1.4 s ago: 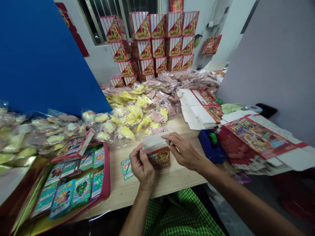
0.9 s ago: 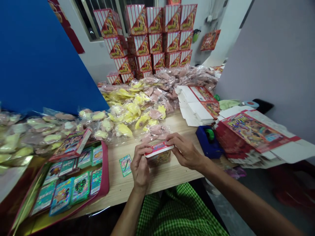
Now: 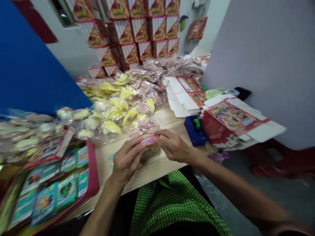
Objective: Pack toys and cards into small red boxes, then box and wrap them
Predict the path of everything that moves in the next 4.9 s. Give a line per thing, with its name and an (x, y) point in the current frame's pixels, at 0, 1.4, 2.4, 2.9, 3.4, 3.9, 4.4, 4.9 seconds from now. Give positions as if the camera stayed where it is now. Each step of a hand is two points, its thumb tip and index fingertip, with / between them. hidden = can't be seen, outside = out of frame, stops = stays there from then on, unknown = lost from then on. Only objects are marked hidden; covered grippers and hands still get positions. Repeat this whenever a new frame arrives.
small red printed box: (150, 146) (159, 139) (163, 136) (67, 131) (43, 144) stops
small red printed box: (233, 117) (233, 117) (233, 117) (180, 134) (130, 150) (137, 164) (152, 166) (152, 192)
left hand: (140, 150)/(145, 146) (156, 144)/(160, 143) (161, 137)/(160, 141) (49, 137)/(42, 132) (144, 163)/(138, 140) (143, 169)/(144, 150) (148, 160)/(142, 153) (136, 173)/(136, 170)
right hand: (160, 143)/(152, 146) (172, 148)/(164, 141) (159, 143)/(165, 128) unknown

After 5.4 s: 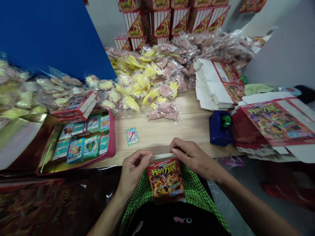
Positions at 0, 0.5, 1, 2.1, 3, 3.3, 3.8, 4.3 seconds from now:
small red printed box: (165, 178) (162, 181) (172, 127) (173, 130) (170, 128) (171, 129) (170, 129) (176, 146)
left hand: (152, 157)/(152, 154) (153, 168)/(157, 161) (153, 134)/(156, 125) (161, 136)/(164, 133) (165, 136)/(171, 129) (175, 125)/(173, 117) (172, 124)/(175, 111) (163, 143)/(157, 135)
right hand: (172, 149)/(174, 155) (170, 163)/(169, 164) (224, 139)/(220, 133) (225, 144)/(225, 151) (170, 132)/(177, 113) (170, 130)/(176, 114) (169, 131)/(173, 116) (175, 107)/(175, 105)

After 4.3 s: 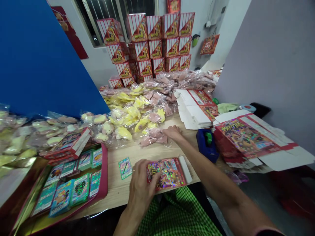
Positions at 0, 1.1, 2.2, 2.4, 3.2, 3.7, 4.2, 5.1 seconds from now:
small red printed box: (167, 174) (169, 175) (155, 173) (155, 173) (155, 173) (155, 173) (160, 156) (150, 150)
teal trading card with a sword picture: (125, 168) (125, 168) (125, 168) (125, 168) (122, 165) (137, 152) (167, 139) hidden
blue trading card: (62, 197) (62, 197) (62, 197) (69, 193) (109, 169) (134, 154) (166, 141) hidden
pink toy in a clear bag: (157, 134) (186, 151) hidden hidden hidden hidden hidden hidden
left hand: (156, 172)/(150, 163) (172, 180)/(165, 150) (136, 162)/(127, 152) (83, 181)/(87, 172) (74, 195)/(70, 198) (130, 156)/(126, 161) (169, 162)/(151, 140) (161, 154)/(136, 144)
right hand: (164, 132)/(164, 129) (196, 149)/(193, 144) (146, 153)/(138, 151) (128, 168)/(123, 167) (131, 168)/(127, 166) (140, 147)/(139, 151) (174, 136)/(165, 131) (160, 149)/(151, 145)

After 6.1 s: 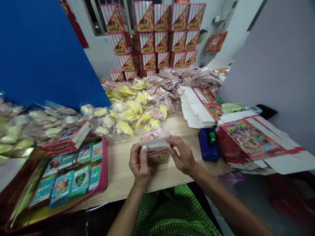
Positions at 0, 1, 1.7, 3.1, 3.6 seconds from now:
small red printed box: (157, 152) (159, 153) (163, 150) (172, 151) (174, 151)
left hand: (143, 150)/(144, 145) (149, 154)/(155, 148) (159, 153)/(165, 147) (173, 156)/(174, 153) (174, 156)/(177, 149)
right hand: (171, 149)/(166, 142) (170, 149)/(169, 154) (212, 153)/(207, 146) (180, 156)/(174, 136) (180, 154)/(179, 136)

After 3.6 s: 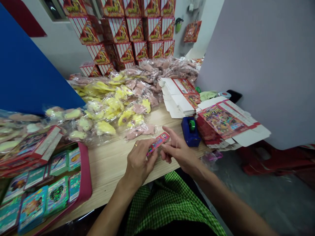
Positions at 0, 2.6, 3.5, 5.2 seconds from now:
small red printed box: (158, 144) (12, 139) stops
small red printed box: (223, 119) (147, 160) (152, 176) (155, 199)
left hand: (156, 149)/(158, 141) (141, 192)/(139, 152) (142, 164)/(130, 155) (146, 189)/(150, 183)

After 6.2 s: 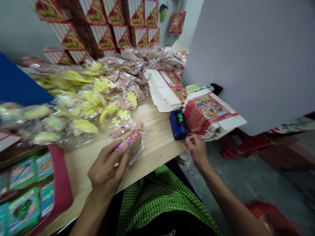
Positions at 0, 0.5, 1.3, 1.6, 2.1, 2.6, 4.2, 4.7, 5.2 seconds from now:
small red printed box: (130, 146) (130, 148) (133, 142) (117, 159) (122, 170) (122, 171) (117, 169) stops
pink toy in a clear bag: (125, 128) (125, 128) (125, 128) (125, 128) (129, 135) hidden hidden hidden hidden
yellow toy with a brown face in a clear bag: (121, 117) (121, 117) (121, 117) (121, 117) (121, 117) (121, 117) (153, 131) (160, 144) hidden
curved yellow toy in a clear bag: (108, 112) (108, 112) (108, 112) (108, 112) (108, 112) (108, 112) (147, 116) (154, 128) hidden
left hand: (126, 153)/(129, 146) (124, 155)/(124, 146) (132, 143)/(130, 135) (96, 151)/(93, 151) (95, 168)/(98, 165) (86, 146)/(90, 144) (91, 126)/(88, 128) (125, 128)/(123, 126) (69, 101)/(50, 92)
right hand: (184, 138)/(187, 143) (129, 150)/(125, 132) (130, 149)/(136, 127) (141, 139)/(137, 127) (143, 133)/(136, 133) (118, 106)/(104, 96) (150, 123)/(146, 115) (152, 123)/(153, 125) (100, 107)/(95, 102)

